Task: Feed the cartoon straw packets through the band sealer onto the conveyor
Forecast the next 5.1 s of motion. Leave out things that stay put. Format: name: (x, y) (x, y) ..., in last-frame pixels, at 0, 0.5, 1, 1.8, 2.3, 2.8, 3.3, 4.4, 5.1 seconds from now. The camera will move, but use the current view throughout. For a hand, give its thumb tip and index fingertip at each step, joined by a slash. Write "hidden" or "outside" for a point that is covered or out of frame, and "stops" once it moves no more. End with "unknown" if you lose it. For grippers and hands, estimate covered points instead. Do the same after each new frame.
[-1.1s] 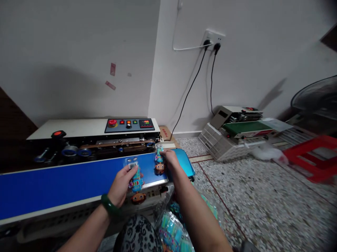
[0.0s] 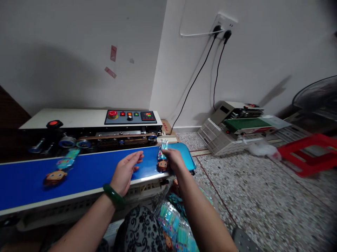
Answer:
small bunch of cartoon straw packets: hidden hidden (178, 199) (182, 201) (153, 169) (144, 166) (139, 165) (137, 164) (131, 163)
cartoon straw packet: (163, 157) (138, 158) (138, 158) hidden hidden hidden hidden hidden hidden
cartoon straw packet: hidden hidden hidden hidden hidden hidden (163, 152) (163, 154) (148, 151)
left hand: (140, 152)/(143, 151) (151, 175)/(152, 173) (162, 208)/(165, 205) (179, 230)/(176, 183) (154, 171)/(152, 161) (147, 165)/(146, 157) (141, 161)/(140, 153) (139, 164)/(141, 154) (131, 164)/(135, 153)
right hand: (161, 150)/(163, 150) (184, 158)/(186, 161) (173, 202)/(172, 193) (194, 207)/(182, 201) (162, 170)/(159, 163) (155, 155)/(152, 152) (166, 148)/(171, 145) (164, 147)/(165, 143) (149, 148)/(148, 142)

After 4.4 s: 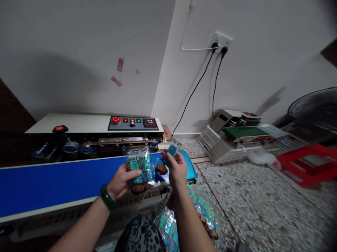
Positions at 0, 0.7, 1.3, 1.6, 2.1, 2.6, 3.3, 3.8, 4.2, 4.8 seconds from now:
small bunch of cartoon straw packets: (140, 171) (134, 170) (136, 170) (134, 168) (135, 166) (134, 165) (133, 162) (137, 165) (132, 165) (136, 165)
cartoon straw packet: (166, 161) (150, 157) (82, 172) (82, 172) hidden hidden hidden hidden hidden hidden
cartoon straw packet: hidden hidden (160, 162) (158, 158) (122, 163) (62, 171) hidden hidden hidden hidden
cartoon straw packet: hidden hidden hidden hidden hidden (164, 156) (151, 156) (105, 163) (105, 163) hidden
cartoon straw packet: hidden hidden hidden hidden hidden hidden hidden hidden (165, 161) (120, 167)
left hand: (142, 171)/(144, 161) (134, 170)/(138, 160) (139, 172)/(141, 161) (137, 167)/(137, 159) (138, 166)/(140, 158) (138, 164)/(139, 157) (136, 162)/(136, 152) (139, 163)/(139, 155) (136, 162)/(134, 155) (140, 164)/(139, 156)
right hand: (166, 154)/(167, 150) (152, 155)/(150, 149) (159, 160)/(160, 157) (157, 156)/(159, 154) (147, 159)/(143, 157) (165, 153)/(163, 157) (154, 148)/(155, 153) (148, 155)/(144, 156) (164, 154)/(165, 153) (144, 157)/(150, 159)

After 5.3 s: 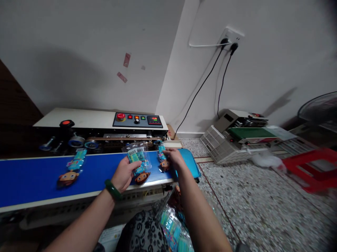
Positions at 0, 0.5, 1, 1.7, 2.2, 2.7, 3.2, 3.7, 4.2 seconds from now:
thick bunch of cartoon straw packets: hidden hidden hidden hidden hidden (189, 220) (183, 218) (186, 218) (195, 205)
cartoon straw packet: (163, 157) (122, 156) (122, 156) hidden hidden hidden hidden hidden hidden
cartoon straw packet: hidden (155, 155) (158, 158) (94, 166) (94, 166) hidden hidden hidden hidden
cartoon straw packet: hidden hidden (138, 167) (152, 166) (154, 159) (131, 167) hidden hidden hidden
left hand: (145, 161)/(143, 155) (145, 157)/(144, 153) (138, 152)/(140, 154) (144, 156)/(147, 154) (147, 159)/(151, 163) (162, 212)/(163, 205) (166, 208)/(165, 205) (169, 206)/(168, 205) (190, 235)/(189, 184)
right hand: (163, 150)/(165, 150) (156, 156)/(156, 154) (163, 147)/(164, 148) (153, 167)/(155, 164) (159, 150)/(162, 150) (194, 226)/(202, 218) (183, 224)/(185, 213) (191, 227)/(187, 216) (213, 221)/(197, 204)

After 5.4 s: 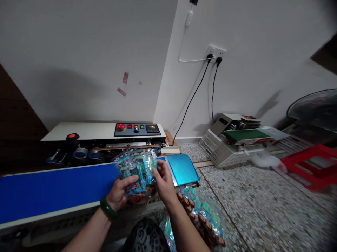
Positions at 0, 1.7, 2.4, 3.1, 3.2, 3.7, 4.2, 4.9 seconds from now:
thick bunch of cartoon straw packets: (138, 175) (118, 169) (130, 167) (123, 169) (124, 169) (129, 169) (131, 169) (137, 169)
cartoon straw packet: hidden (152, 166) (13, 173) (13, 173) (13, 173) hidden hidden hidden
cartoon straw packet: hidden hidden hidden (158, 163) (155, 166) (119, 172) (61, 181) hidden
left hand: (139, 176)/(140, 165) (123, 171)/(127, 166) (134, 168)/(133, 158) (129, 171)/(129, 164) (129, 171)/(130, 161) (135, 169)/(134, 159) (137, 171)/(137, 160) (140, 171)/(139, 159)
right hand: (154, 168)/(155, 163) (155, 156)/(158, 156) (145, 161)/(148, 161) (159, 158)/(163, 159) (158, 156)/(161, 157) (147, 161)/(149, 161) (149, 161)/(151, 162) (155, 160)/(155, 160)

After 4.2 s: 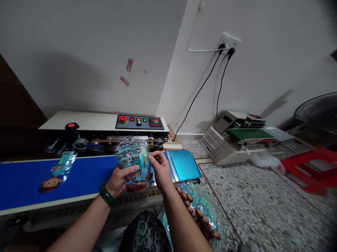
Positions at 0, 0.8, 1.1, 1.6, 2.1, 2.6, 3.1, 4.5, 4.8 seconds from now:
cartoon straw packet: hidden (157, 152) (169, 160) (152, 161) (152, 161) (152, 161) hidden hidden hidden
cartoon straw packet: hidden hidden hidden hidden hidden hidden (159, 152) (163, 159) (145, 161)
left hand: (140, 165)/(139, 153) (142, 165)/(141, 153) (138, 165)/(137, 153) (138, 163)/(136, 152) (142, 165)/(140, 153) (142, 164)/(142, 154) (140, 163)/(140, 157) (127, 166)/(138, 166) (135, 170)/(142, 165)
right hand: (152, 156)/(154, 157) (158, 155)/(158, 155) (170, 155)/(172, 155) (160, 149)/(161, 150) (150, 157)/(152, 156) (156, 156)/(157, 159) (162, 154)/(162, 151) (164, 151)/(166, 150) (154, 156)/(152, 150)

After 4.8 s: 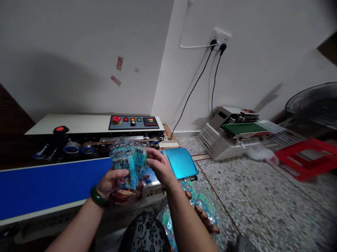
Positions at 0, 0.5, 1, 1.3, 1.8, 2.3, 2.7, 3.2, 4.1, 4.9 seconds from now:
thick bunch of cartoon straw packets: (128, 170) (130, 174) (130, 174) (129, 174) (128, 174) (120, 168) (121, 165) (127, 165) stops
cartoon straw packet: (139, 162) (83, 172) (83, 172) hidden hidden hidden hidden hidden hidden hidden
cartoon straw packet: hidden (144, 163) (144, 165) (144, 166) (141, 164) (166, 160) (152, 161) (105, 168) (105, 168) hidden
cartoon straw packet: hidden hidden hidden hidden hidden hidden hidden (152, 157) (146, 162) (146, 162)
left hand: (129, 172)/(137, 166) (133, 176)/(137, 174) (132, 177)/(139, 168) (131, 178)/(138, 170) (127, 177)/(136, 174) (122, 169)/(128, 164) (126, 166)/(128, 161) (135, 164)/(135, 156) (134, 164)/(133, 153) (131, 160)/(130, 156)
right hand: (149, 157)/(146, 151) (149, 153)/(147, 152) (152, 152)/(150, 154) (152, 154)/(153, 157) (144, 165)/(144, 155) (166, 155)/(167, 153) (156, 148)/(159, 150) (155, 153)/(157, 153) (151, 155)/(154, 152) (163, 156)/(166, 153)

